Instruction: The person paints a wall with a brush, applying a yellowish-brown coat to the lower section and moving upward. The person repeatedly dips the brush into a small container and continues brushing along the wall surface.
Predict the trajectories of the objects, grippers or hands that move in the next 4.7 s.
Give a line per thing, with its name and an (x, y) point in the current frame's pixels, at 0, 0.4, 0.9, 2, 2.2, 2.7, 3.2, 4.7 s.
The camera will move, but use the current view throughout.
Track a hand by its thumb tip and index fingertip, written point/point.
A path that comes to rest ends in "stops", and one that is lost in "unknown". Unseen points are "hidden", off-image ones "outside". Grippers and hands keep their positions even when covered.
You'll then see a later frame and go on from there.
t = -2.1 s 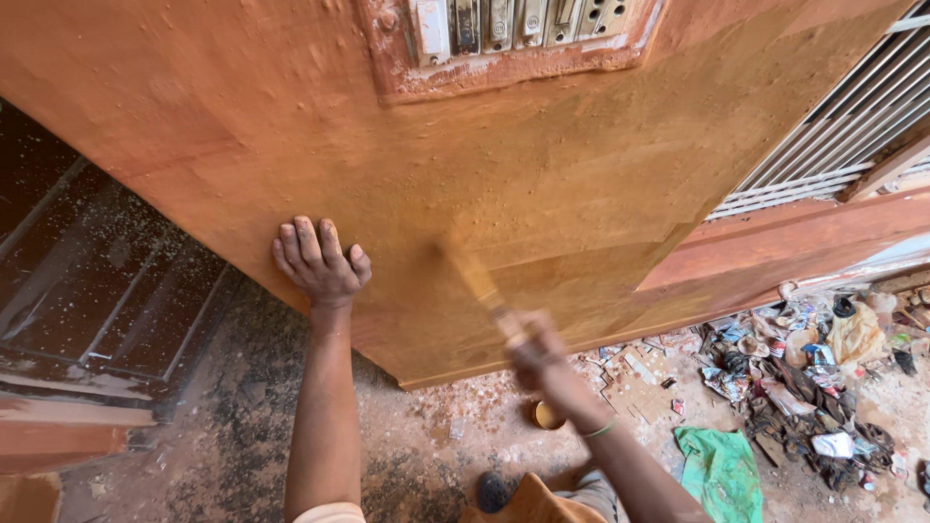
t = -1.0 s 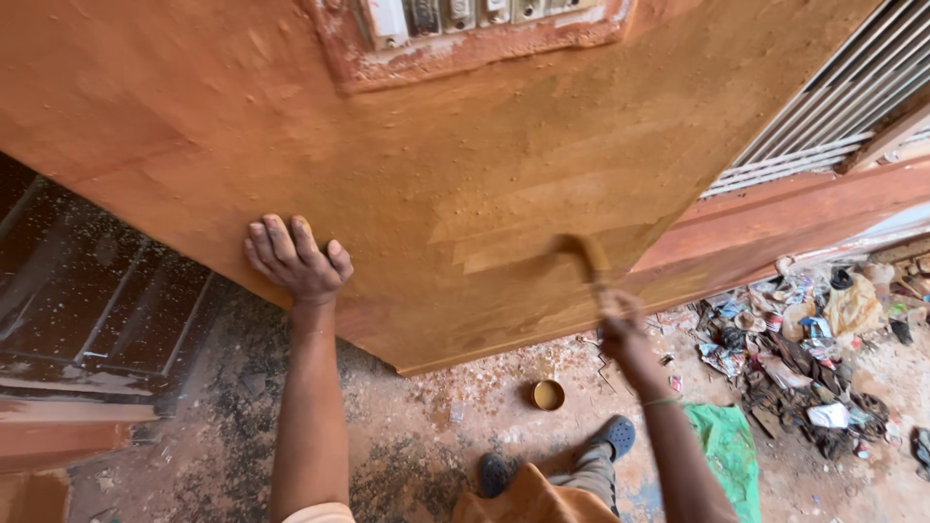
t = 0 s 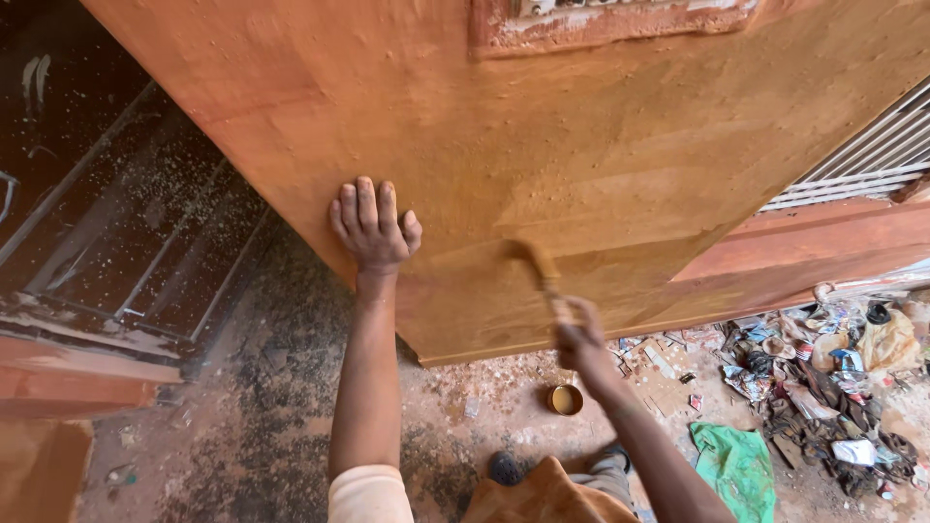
wide paintbrush: (548, 279) (573, 260) (630, 241) (736, 178) (626, 186) (545, 198) (514, 241) (570, 228)
right hand: (563, 324)/(565, 304) (570, 304)/(565, 306) (639, 307)/(642, 281) (721, 260)/(711, 225) (613, 251)/(602, 245) (579, 251)/(558, 226) (528, 298)/(518, 293) (606, 301)/(597, 267)

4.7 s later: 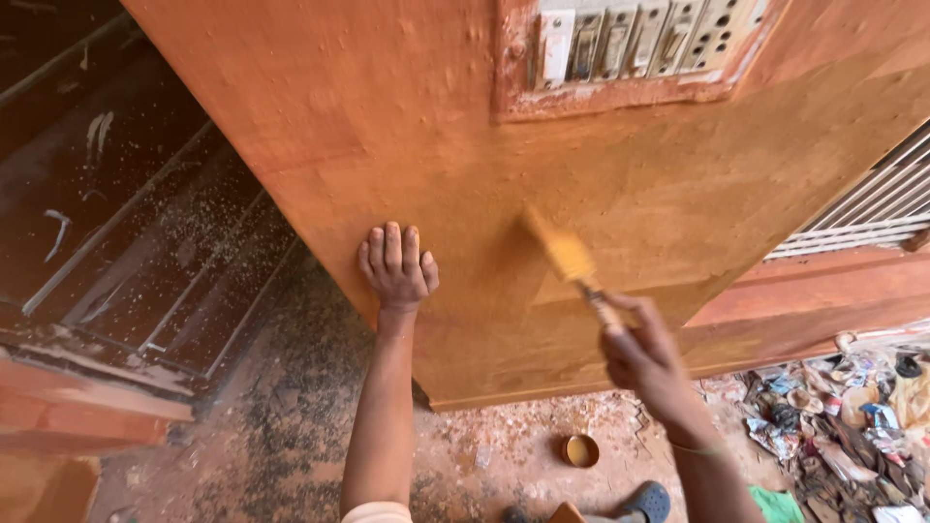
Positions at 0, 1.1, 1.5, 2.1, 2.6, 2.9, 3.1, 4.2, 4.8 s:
wide paintbrush: (575, 267) (723, 192) (622, 333) (887, 170) (685, 339) (822, 240) (898, 179) (625, 301) (606, 303)
left hand: (426, 255)/(410, 227) (430, 253)/(411, 225) (438, 254)/(418, 225) (476, 259)/(447, 233) (559, 287)/(533, 254) (567, 284)/(538, 252) (572, 284)/(541, 251) (495, 295)/(462, 256) (486, 305)/(451, 265)
right hand: (612, 337)/(603, 304) (732, 288)/(731, 250) (636, 369)/(638, 356) (881, 280)/(887, 242) (695, 365)/(689, 355) (864, 304)/(850, 272) (923, 267)/(925, 234) (646, 349)/(639, 344) (611, 337)/(608, 341)

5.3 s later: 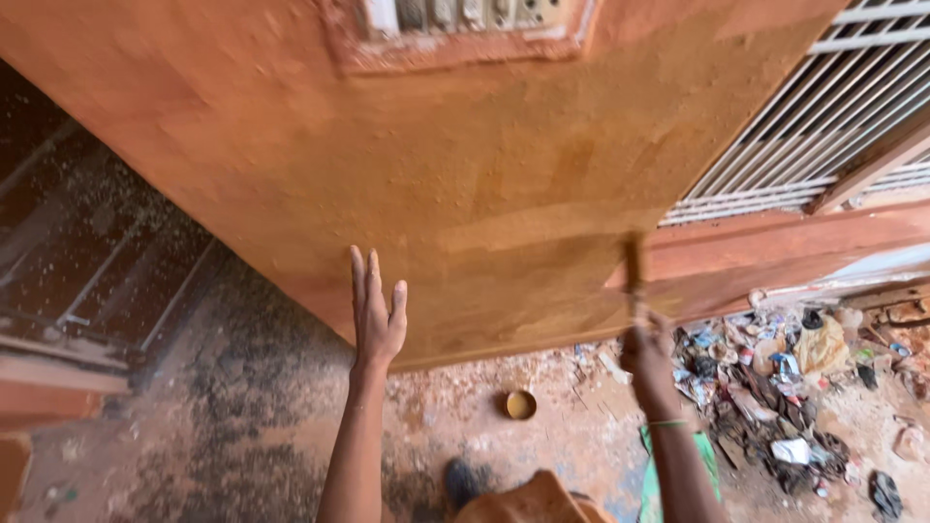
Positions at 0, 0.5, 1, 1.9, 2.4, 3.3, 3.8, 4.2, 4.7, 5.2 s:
wide paintbrush: (635, 279) (604, 321) (525, 397) (480, 386) (431, 392) (415, 334) (341, 334) (411, 324) (353, 316) (305, 312)
left hand: (403, 282)/(371, 248) (481, 367)/(440, 338) (452, 422)/(418, 392) (329, 405)/(297, 378) (295, 390)/(262, 358) (268, 313)/(258, 285) (223, 322)/(238, 294) (254, 319)/(260, 292) (205, 307)/(214, 271) (203, 304)/(219, 262)
right hand: (631, 324)/(634, 317) (628, 366)/(626, 349) (545, 432)/(546, 417) (481, 402)/(487, 373) (446, 440)/(450, 416) (403, 357)/(403, 358) (348, 379)/(360, 355) (397, 357)/(398, 355) (360, 356)/(359, 355) (303, 352)/(307, 363)

